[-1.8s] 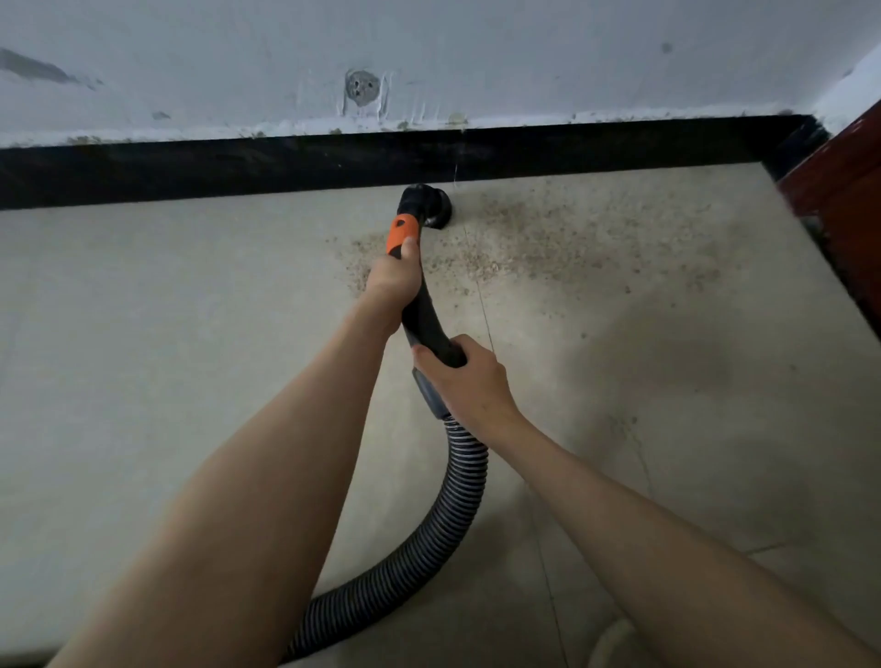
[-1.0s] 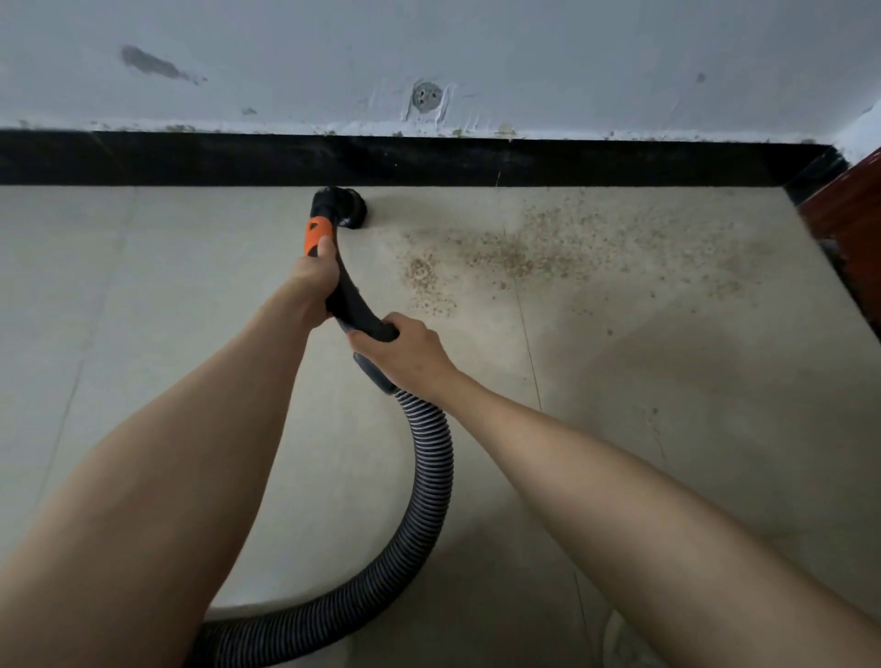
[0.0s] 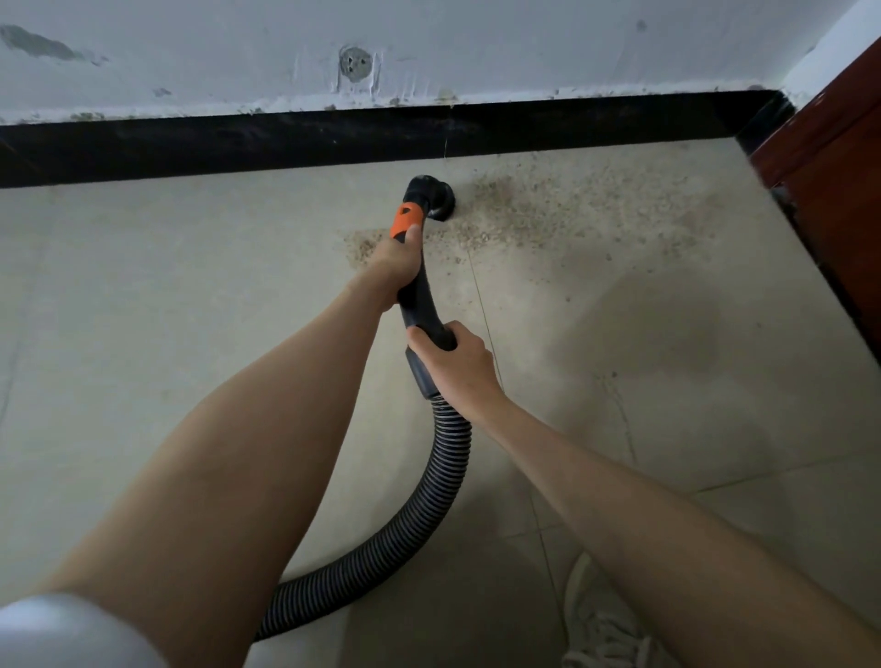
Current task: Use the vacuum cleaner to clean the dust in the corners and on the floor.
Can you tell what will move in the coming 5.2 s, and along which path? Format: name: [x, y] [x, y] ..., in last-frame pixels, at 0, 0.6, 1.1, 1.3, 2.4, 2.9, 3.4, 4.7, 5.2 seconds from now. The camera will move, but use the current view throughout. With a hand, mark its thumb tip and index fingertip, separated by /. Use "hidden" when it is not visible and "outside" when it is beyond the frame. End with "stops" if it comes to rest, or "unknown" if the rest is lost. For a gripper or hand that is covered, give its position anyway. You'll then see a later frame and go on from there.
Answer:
black vacuum hose with orange-collared handle and round brush nozzle: [417, 300] [342, 295] [303, 342] [328, 345] [415, 331] [301, 348] [371, 375] [347, 396] [426, 392]
left hand: [415, 225]/[413, 255] [326, 221]/[330, 251] [279, 271]/[288, 296] [308, 273]/[317, 298] [419, 254]/[417, 285] [280, 281]/[294, 310] [359, 296]/[359, 323] [316, 320]/[323, 342] [419, 313]/[419, 341]
right hand: [410, 328]/[425, 349] [338, 328]/[363, 344] [303, 375]/[333, 393] [327, 378]/[354, 397] [405, 355]/[418, 376] [300, 385]/[330, 400] [365, 411]/[395, 429] [354, 437]/[381, 449] [429, 431]/[445, 451]

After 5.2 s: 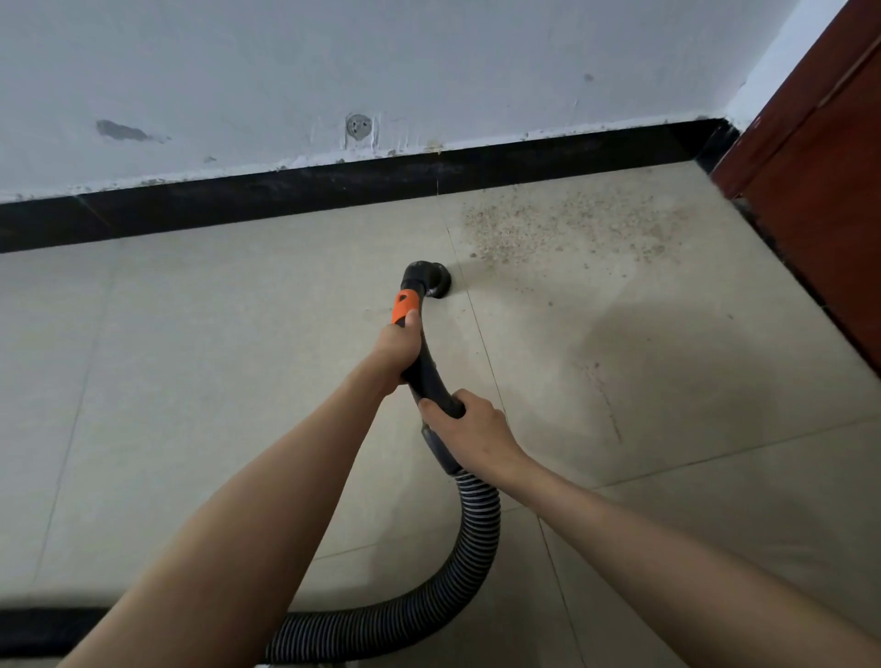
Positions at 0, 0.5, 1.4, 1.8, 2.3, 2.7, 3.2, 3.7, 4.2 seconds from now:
black vacuum hose with orange-collared handle and round brush nozzle: [421, 373] [387, 373] [434, 416] [419, 433] [469, 463] [493, 447] [458, 461] [474, 481] [483, 413]
left hand: [413, 310]/[416, 337] [380, 309]/[379, 335] [440, 336]/[438, 375] [433, 344]/[426, 386] [500, 386]/[481, 416] [557, 375]/[533, 409] [539, 412]/[514, 435] [553, 438]/[525, 444] [509, 417]/[488, 420]
right hand: [422, 398]/[438, 420] [389, 403]/[410, 417] [434, 459]/[437, 483] [502, 397]/[491, 415] [482, 363]/[482, 371] [542, 359]/[536, 365] [540, 398]/[535, 405] [563, 412]/[559, 420] [554, 347]/[545, 353]

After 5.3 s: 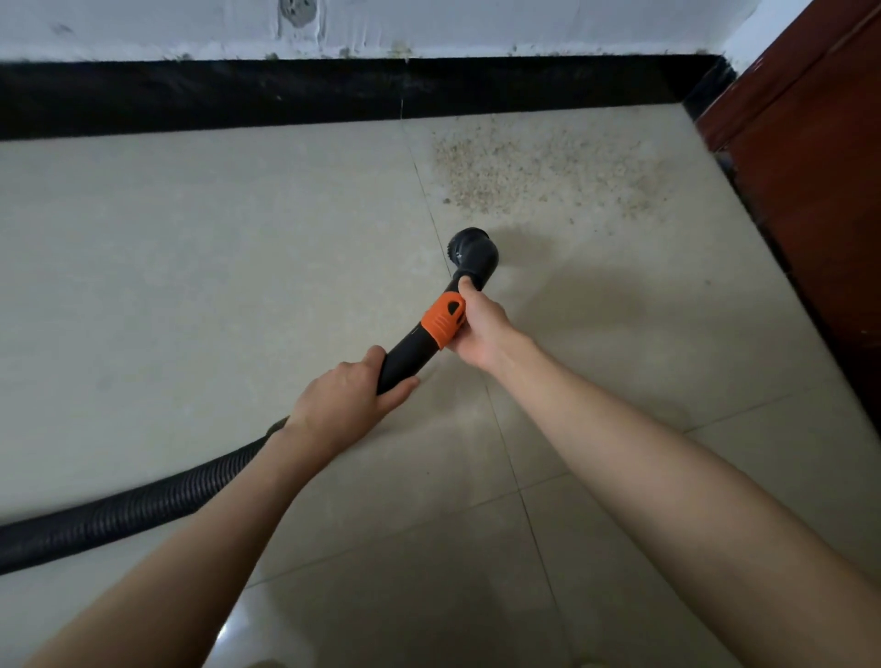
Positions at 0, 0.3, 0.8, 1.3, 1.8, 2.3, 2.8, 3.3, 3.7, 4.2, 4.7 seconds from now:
black vacuum hose with orange-collared handle and round brush nozzle: [390, 370] [384, 369] [383, 356] [371, 276] [371, 211] [369, 198] [417, 92] [399, 101] [364, 167] [434, 212] [475, 202]
left hand: [413, 376]/[375, 374] [409, 377]/[371, 369] [405, 356]/[368, 361] [392, 272]/[361, 287] [391, 209]/[368, 226] [395, 190]/[377, 216] [424, 27]/[436, 92] [428, 37]/[410, 85] [362, 118]/[365, 156] [437, 182]/[436, 209] [477, 176]/[472, 196]
right hand: [455, 280]/[444, 298] [440, 289]/[446, 300] [432, 298]/[439, 301] [419, 223]/[424, 232] [408, 156]/[416, 174] [427, 156]/[417, 183] [421, 199]/[403, 203] [383, 252]/[393, 239] [388, 277]/[406, 279] [475, 252]/[467, 298] [484, 259]/[494, 276]

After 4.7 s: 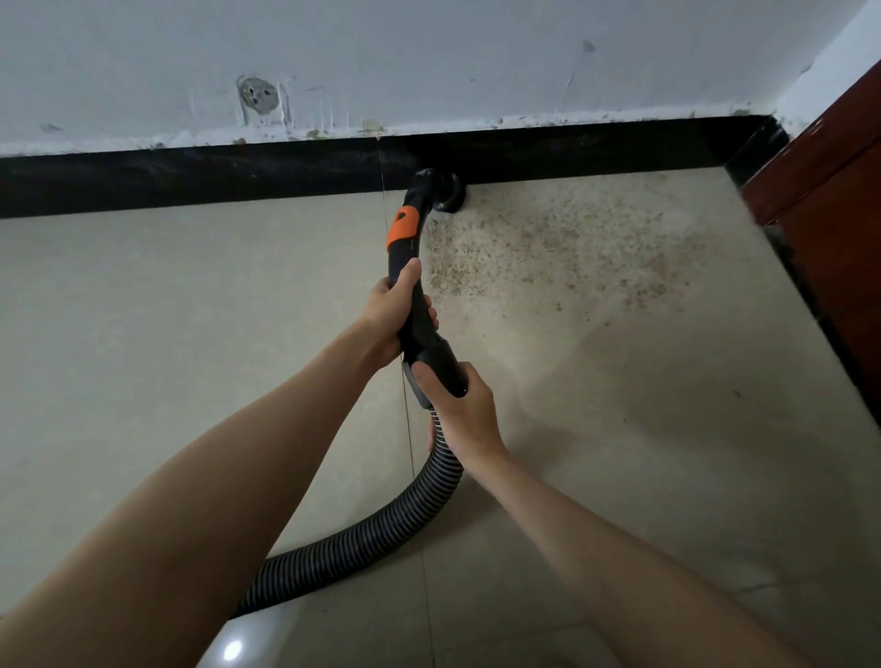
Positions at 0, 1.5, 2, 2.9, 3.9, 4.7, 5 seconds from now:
black vacuum hose with orange-collared handle and round brush nozzle: [413, 296] [391, 316] [457, 300] [379, 320] [482, 313] [438, 293] [418, 291]
left hand: [422, 265]/[421, 284] [398, 279]/[396, 303] [470, 267]/[465, 289] [388, 281]/[388, 308] [501, 279]/[494, 305] [454, 258]/[449, 283] [435, 260]/[427, 281]
right hand: [406, 366]/[428, 382] [402, 385]/[417, 408] [466, 369]/[471, 393] [391, 394]/[408, 421] [481, 382]/[483, 411] [437, 358]/[440, 391] [423, 356]/[427, 386]

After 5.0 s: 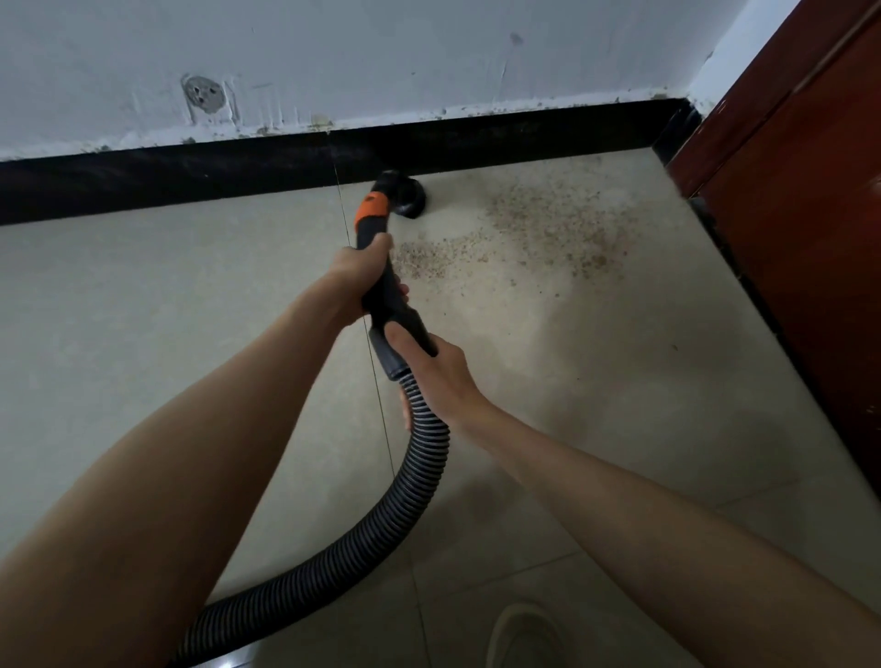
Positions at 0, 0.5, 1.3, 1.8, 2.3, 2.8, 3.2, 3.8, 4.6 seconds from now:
black vacuum hose with orange-collared handle and round brush nozzle: [377, 270] [358, 344] [448, 318] [317, 337] [359, 380] [431, 352] [434, 318] [360, 363] [392, 408]
left hand: [391, 241]/[386, 262] [358, 291]/[363, 322] [459, 268]/[450, 293] [312, 290]/[312, 314] [358, 330]/[360, 354] [442, 299]/[439, 325] [444, 269]/[439, 296] [363, 294]/[359, 323] [395, 337]/[388, 360]
right hand: [386, 328]/[393, 357] [371, 421]/[387, 442] [453, 380]/[449, 397] [341, 396]/[360, 419] [374, 446]/[376, 465] [432, 395]/[425, 430] [431, 356]/[430, 388] [371, 406]/[377, 441] [396, 452]/[396, 489]

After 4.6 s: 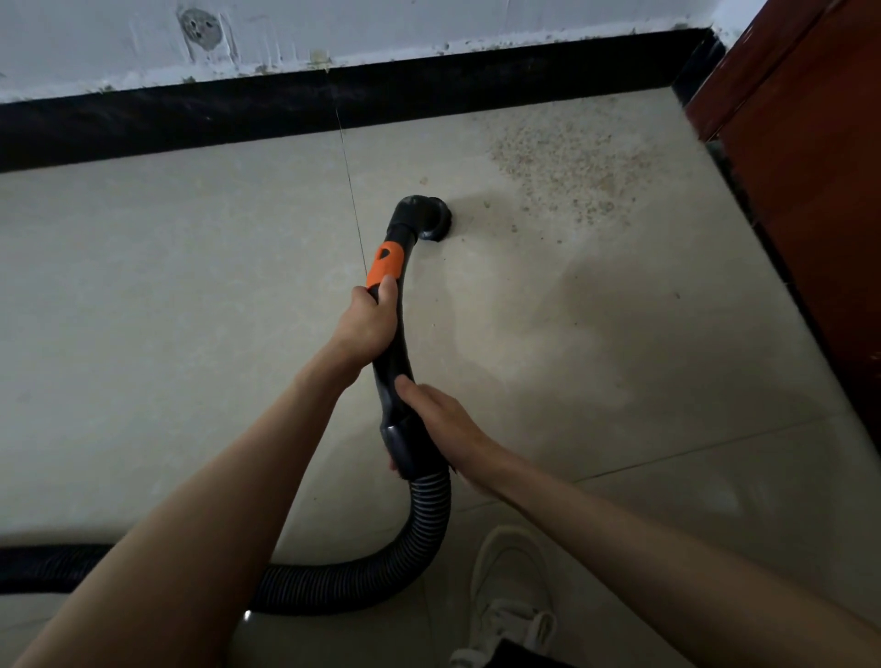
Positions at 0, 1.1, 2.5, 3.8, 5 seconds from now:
black vacuum hose with orange-collared handle and round brush nozzle: [387, 342] [368, 325] [340, 384] [444, 412] [406, 215]
left hand: [390, 273]/[385, 300] [375, 249]/[371, 286] [363, 312]/[358, 338] [482, 336]/[456, 352] [423, 157]/[405, 181]
right hand: [389, 379]/[389, 414] [360, 351]/[370, 397] [321, 410]/[328, 454] [426, 432]/[412, 458] [394, 245]/[400, 261]

